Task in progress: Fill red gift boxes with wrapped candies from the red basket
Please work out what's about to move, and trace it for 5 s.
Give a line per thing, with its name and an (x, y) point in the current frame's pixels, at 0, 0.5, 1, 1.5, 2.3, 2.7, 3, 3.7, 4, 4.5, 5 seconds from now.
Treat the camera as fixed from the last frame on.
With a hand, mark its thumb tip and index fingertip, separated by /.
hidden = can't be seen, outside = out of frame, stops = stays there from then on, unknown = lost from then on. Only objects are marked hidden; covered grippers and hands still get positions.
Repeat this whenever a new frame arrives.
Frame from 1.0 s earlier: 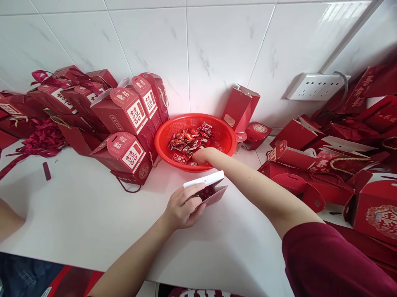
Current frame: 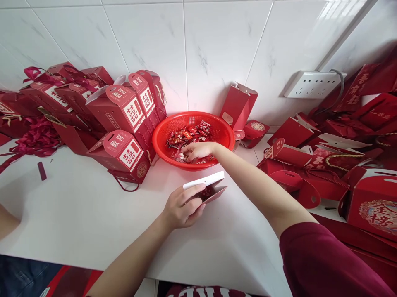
small red gift box with floral print: (207, 188) (210, 197) (206, 193) (208, 196) (207, 195) (208, 196) (207, 196) (206, 192) (204, 189) (196, 184) (200, 189)
red and white wrapped candy: (179, 155) (179, 152) (179, 138) hidden hidden hidden hidden hidden hidden hidden hidden
left hand: (200, 203)/(202, 204) (203, 216)/(202, 215) (199, 209)/(199, 209) (199, 212)/(199, 214) (199, 211)/(199, 213) (199, 212)/(199, 214) (198, 210)/(199, 215) (196, 208)/(199, 210) (194, 205)/(197, 206) (186, 194)/(189, 196) (192, 203)/(192, 204)
right hand: (187, 163)/(185, 161) (182, 157)/(177, 154) (180, 141)/(182, 140) (175, 155)/(177, 154) (179, 162)/(174, 158) (187, 144)/(185, 146) (194, 144)/(191, 143) (212, 161)/(211, 157) (211, 142)/(209, 141) (207, 154)/(200, 154) (207, 163)/(204, 163)

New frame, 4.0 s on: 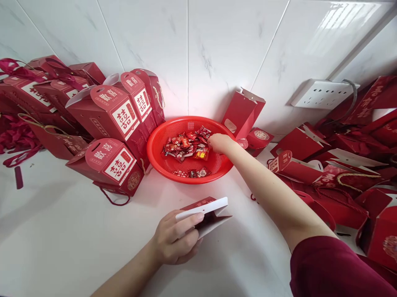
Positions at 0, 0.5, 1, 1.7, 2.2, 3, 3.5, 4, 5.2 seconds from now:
small red gift box with floral print: (207, 214) (197, 207) (202, 214) (209, 222) (206, 219) (201, 216) (200, 207) (202, 204) (226, 217)
red candy with white patterned patch: (202, 173) (202, 173) (202, 173) (203, 169) (221, 162) (212, 168) stops
orange wrapped candy: hidden hidden hidden hidden hidden hidden (216, 166) (277, 261) (229, 202)
left hand: (194, 236)/(198, 237) (185, 220)/(188, 223) (192, 233)/(191, 234) (203, 247)/(201, 250) unknown
right hand: (213, 152)/(210, 150) (208, 165)/(201, 165) (207, 175)/(204, 174) (212, 173)/(204, 163) (230, 170)/(224, 156) (177, 146)/(178, 141) (219, 181)/(219, 168) (302, 254)/outside (251, 204)/(241, 200)

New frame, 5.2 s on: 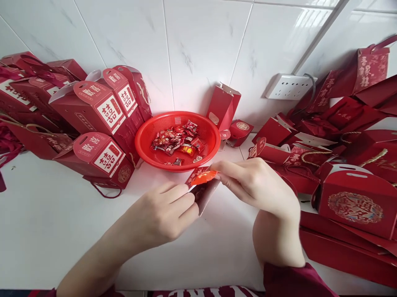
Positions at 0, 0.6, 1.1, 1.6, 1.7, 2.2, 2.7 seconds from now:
small red gift box with floral print: (202, 190) (202, 189) (203, 199) (213, 202) (214, 203) (207, 179) (206, 186)
orange wrapped candy: (203, 177) (211, 203) (203, 193) hidden hidden hidden hidden
left hand: (191, 204)/(186, 215) (187, 218)/(192, 221) (193, 205)/(190, 215) (196, 202)/(191, 214) (199, 205)/(192, 215) (194, 178)/(198, 158) (198, 178)/(199, 179)
right hand: (218, 175)/(213, 175) (234, 196)/(220, 194) (211, 184)/(210, 190) (233, 174)/(226, 169) (233, 174)/(227, 168) (229, 174)/(220, 161) (212, 176)/(209, 182)

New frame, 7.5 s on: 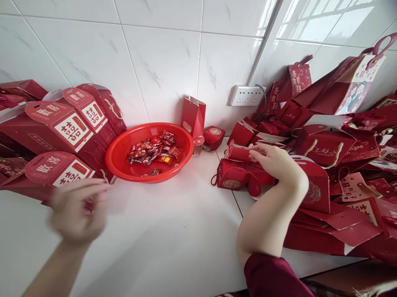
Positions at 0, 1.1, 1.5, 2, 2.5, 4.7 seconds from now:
plain red gift box with oval label: (193, 116) (204, 100) (176, 206) (165, 194) (163, 218) (161, 206)
left hand: (102, 190)/(105, 182) (187, 211)/(194, 205) (130, 190)/(140, 170) (149, 209)/(159, 193) (149, 197)/(136, 210) (151, 223)/(139, 227)
right hand: (253, 151)/(248, 152) (222, 110)/(220, 106) (196, 200)/(189, 205) (186, 198)/(188, 204) (175, 234)/(176, 227) (175, 202)/(165, 194)

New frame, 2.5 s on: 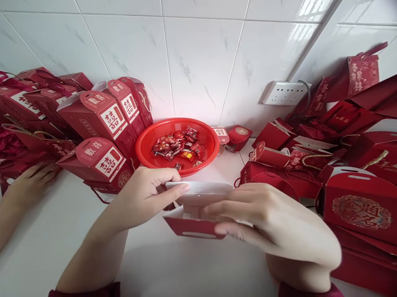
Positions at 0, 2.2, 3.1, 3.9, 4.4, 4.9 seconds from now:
plain red gift box with oval label: (198, 212) (191, 199) (184, 191) (185, 191) (186, 196) (185, 200)
dark red wrapped candy: (199, 149) (199, 149) hidden (210, 141) (212, 141) hidden
left hand: (187, 188)/(173, 199) (185, 214)/(172, 216) (164, 199)/(172, 207) (174, 215)/(168, 203) (173, 220)/(169, 209) (165, 226)/(168, 212)
right hand: (219, 232)/(215, 224) (206, 198)/(196, 188) unknown

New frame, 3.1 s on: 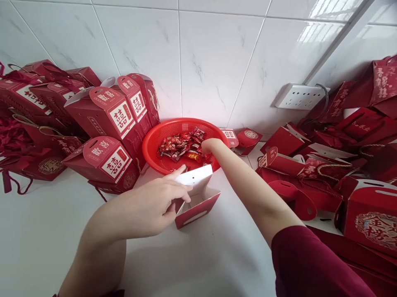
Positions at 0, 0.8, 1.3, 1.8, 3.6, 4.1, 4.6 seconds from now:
plain red gift box with oval label: (196, 197) (197, 198) (199, 203) (197, 207) (202, 209) (208, 252) (202, 226)
red and yellow wrapped candy: (194, 155) (194, 155) (194, 155) hidden hidden (198, 255) (191, 238)
red candy with dark printed patch: (186, 169) (186, 169) (186, 169) (186, 169) (186, 169) (186, 169) (194, 171)
left hand: (176, 206)/(184, 216) (187, 224)/(180, 210) (186, 230)/(181, 217) (177, 236)/(179, 220) (174, 216)/(182, 211) (176, 283)/(183, 271) (177, 261)/(182, 245)

